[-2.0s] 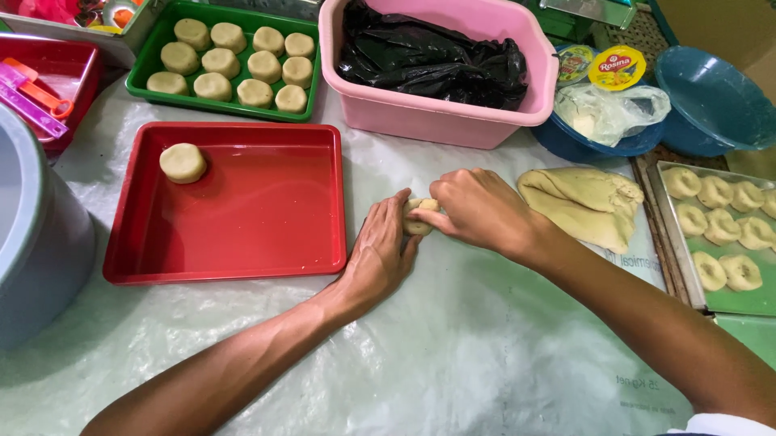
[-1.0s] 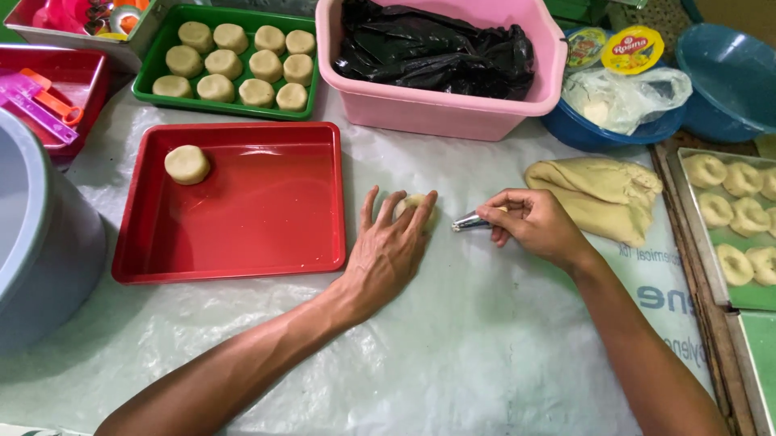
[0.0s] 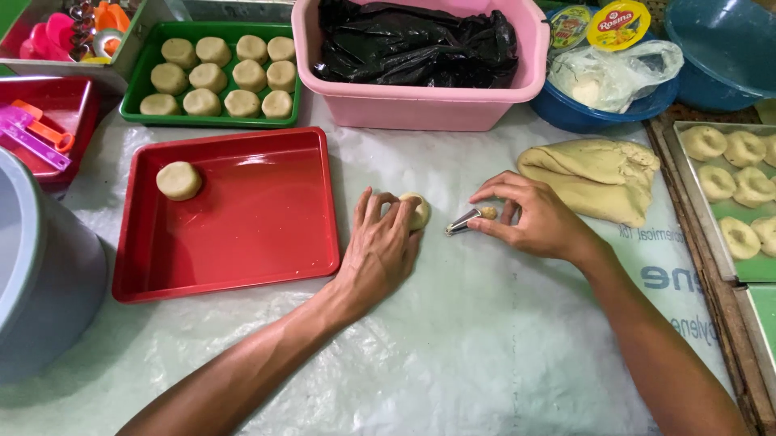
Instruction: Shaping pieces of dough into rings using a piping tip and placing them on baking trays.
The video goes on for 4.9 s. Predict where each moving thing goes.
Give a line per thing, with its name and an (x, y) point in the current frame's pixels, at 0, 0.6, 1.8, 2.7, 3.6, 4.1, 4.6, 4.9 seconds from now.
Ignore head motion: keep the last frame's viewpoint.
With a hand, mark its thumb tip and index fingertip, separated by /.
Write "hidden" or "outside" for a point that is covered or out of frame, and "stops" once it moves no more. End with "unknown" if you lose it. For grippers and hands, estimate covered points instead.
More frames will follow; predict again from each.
metal piping tip: (468, 219) hidden (460, 252) stops
round dough piece: (413, 211) (414, 217) outside hidden hidden hidden hidden hidden
round dough piece: (178, 180) (178, 180) (178, 180) (178, 180) (173, 191) (227, 198) (396, 221) (400, 217)
left hand: (415, 232)/(419, 201) (401, 220)/(391, 191) (454, 306)/(463, 263) (383, 314)/(386, 303) (361, 295)/(360, 271) (369, 289)/(359, 279) (387, 286)/(385, 253) (411, 253)/(400, 202)
right hand: (476, 225)/(474, 204) (409, 217)/(416, 199) outside (419, 177)/(415, 171) (174, 204)/(163, 172) (225, 204)/(220, 177) (396, 217)/(397, 205) (419, 214)/(415, 199)

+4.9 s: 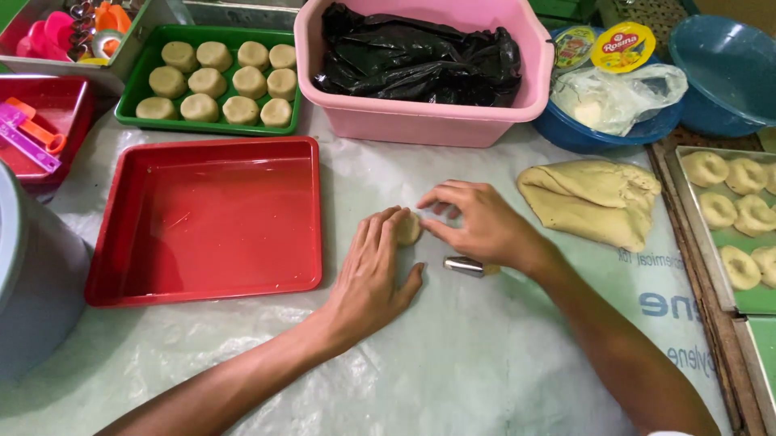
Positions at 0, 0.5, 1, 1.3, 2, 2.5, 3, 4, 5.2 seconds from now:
metal piping tip: (468, 265) (467, 252) (443, 224) (418, 203) (400, 209) (389, 218) (388, 218) (396, 217) (397, 218)
round dough piece: (406, 228) (398, 220) (394, 221) (392, 222) (386, 224) (381, 228) stops
left hand: (417, 267)/(408, 212) (402, 244)/(390, 195) (402, 245)/(390, 195) (402, 246)/(390, 195) (400, 247)/(389, 197) (401, 249)/(389, 202) (398, 250)/(387, 206) (398, 250)/(386, 199) (399, 249)/(385, 196)
right hand: (426, 225)/(422, 210) (482, 268)/(479, 249) (458, 233)/(446, 213) (429, 210)/(416, 192) (411, 220)/(405, 210) (403, 227)/(407, 222) (402, 225)/(413, 218) (405, 226)/(419, 226) (398, 227)/(413, 217)

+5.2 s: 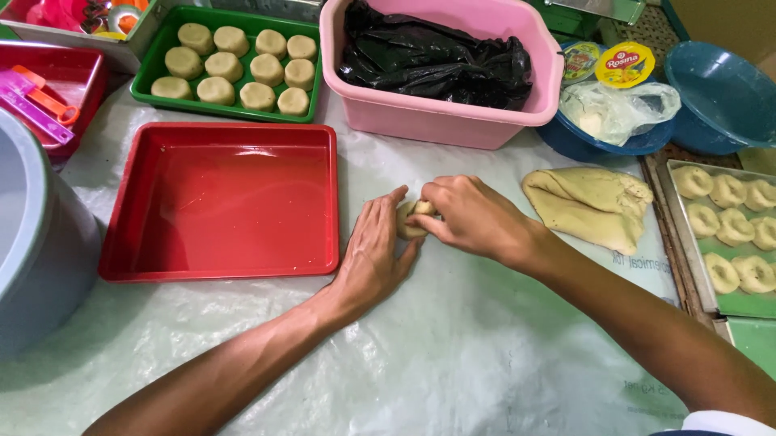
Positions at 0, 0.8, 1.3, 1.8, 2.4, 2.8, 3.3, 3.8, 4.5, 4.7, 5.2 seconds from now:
metal piping tip: (417, 212) (469, 232) (468, 229) (468, 228) (467, 237) (465, 236) (464, 238) (464, 242) (469, 242) (460, 252) (460, 252)
round dough piece: (412, 220) (415, 214) (418, 217) (420, 217) (419, 220) (418, 219) (427, 231) (436, 237) (446, 251) (448, 252) (458, 258)
left hand: (417, 242)/(407, 190) (424, 246)/(429, 208) (422, 242)/(433, 198) (423, 243)/(431, 206) (424, 235)/(415, 197) (427, 230)/(412, 196) (428, 240)/(424, 200) (437, 243)/(438, 201) (447, 253)/(457, 225) (448, 253)/(455, 223) (445, 259)/(446, 219)
right hand: (418, 220)/(432, 212) (479, 225)/(475, 226) (480, 222)/(476, 220) (479, 222)/(476, 221) (477, 223)/(472, 221) (476, 223)/(471, 220) (476, 225)/(470, 221) (472, 229)/(468, 226) (475, 228)/(470, 221) (471, 238)/(473, 218) (464, 263)/(455, 242)

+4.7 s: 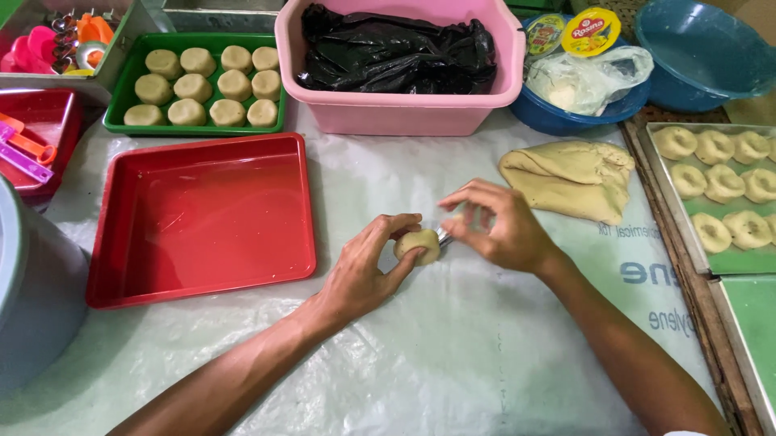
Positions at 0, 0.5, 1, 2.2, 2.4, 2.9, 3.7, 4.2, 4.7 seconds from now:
round dough piece: (417, 246) (429, 250) (729, 169) outside outside hidden hidden hidden hidden
red plastic tray: (204, 219) (204, 219) (204, 219) (204, 219) (204, 219) (204, 219) (224, 230) (257, 285) (261, 294)
green plastic tray: (198, 84) (198, 84) (198, 84) (198, 84) (198, 84) (198, 84) (198, 84) (183, 99) (184, 104)
left hand: (417, 246)/(418, 216) (415, 253)/(410, 213) (396, 259)/(393, 219) (368, 259)/(357, 222) (374, 265)/(371, 230) (371, 328)/(374, 309) (246, 330)/(251, 287) (241, 400)/(253, 367) (237, 413)/(251, 385)
right hand: (440, 229)/(441, 209) (432, 255)/(423, 234) (763, 165)/(755, 144) outside outside (624, 190)/(614, 172) (295, 153)/(304, 141) (272, 132)/(273, 146) (264, 133)/(267, 140)

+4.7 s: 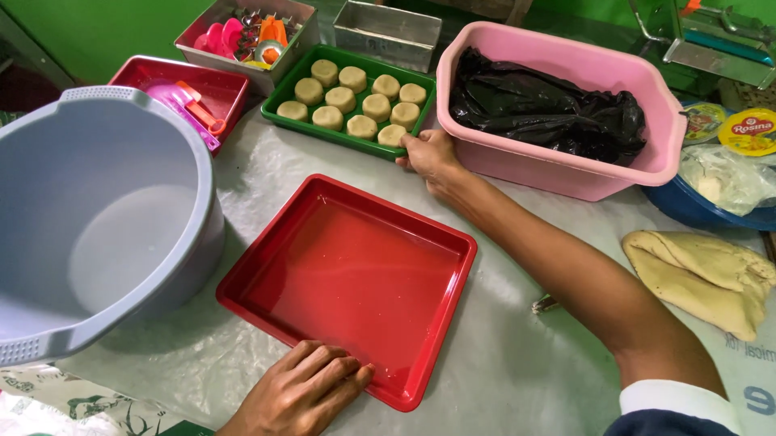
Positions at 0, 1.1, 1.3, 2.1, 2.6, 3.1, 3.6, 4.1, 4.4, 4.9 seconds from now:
red plastic tray: (352, 285) (367, 223) (369, 186) (340, 117) (352, 118) (354, 105) (358, 98) (348, 98) stops
green plastic tray: (352, 102) (281, 223) (265, 252) (378, 236) (381, 242) (380, 239) (382, 236) (374, 231) (354, 226) (334, 228)
round dough piece: (412, 94) (412, 94) (412, 94) (412, 94) (412, 94) (412, 94) (412, 94) (412, 94) (412, 94) (414, 205)
left hand: (352, 390)/(370, 368) (370, 343)/(391, 308) (367, 285)/(397, 251) (351, 176)/(375, 153) (361, 154)/(383, 146) (354, 156)/(365, 140) (356, 146)/(352, 119) (464, 284)/(460, 271) (459, 279)/(448, 269) (436, 298)/(442, 259)
right hand: (403, 140)/(401, 146) (439, 244)/(434, 232) (443, 270)/(433, 249) (462, 291)/(459, 255) (466, 302)/(462, 267) (469, 300)/(467, 265) (471, 298)/(466, 265) (464, 295)/(464, 253) (466, 307)/(443, 253) (421, 208)/(414, 195)

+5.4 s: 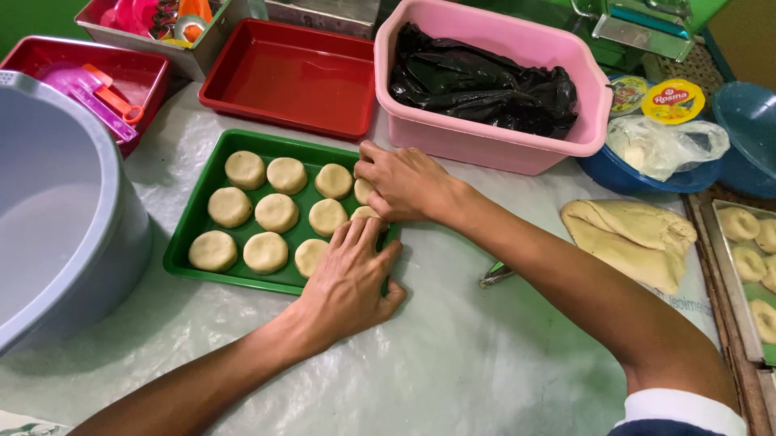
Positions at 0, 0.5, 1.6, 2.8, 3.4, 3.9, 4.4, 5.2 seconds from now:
metal piping tip: (495, 274) (495, 274) (506, 256) (485, 223) (486, 223) (481, 230) stops
round dough piece: (365, 189) (386, 188) (489, 226) (472, 235) stops
left hand: (391, 285)/(391, 253) (391, 286)/(396, 252) (465, 254)/(467, 201) (474, 259)/(470, 223) (476, 258)/(469, 222) (481, 259)/(468, 223) (483, 260)/(466, 229) (481, 260)/(472, 223)
right hand: (380, 192)/(370, 178) (389, 199)/(383, 179) (517, 268)/(510, 252) (493, 234)/(480, 213) (498, 234)/(482, 211) (490, 236)/(488, 233) (490, 245)/(495, 245) (483, 248)/(481, 227)

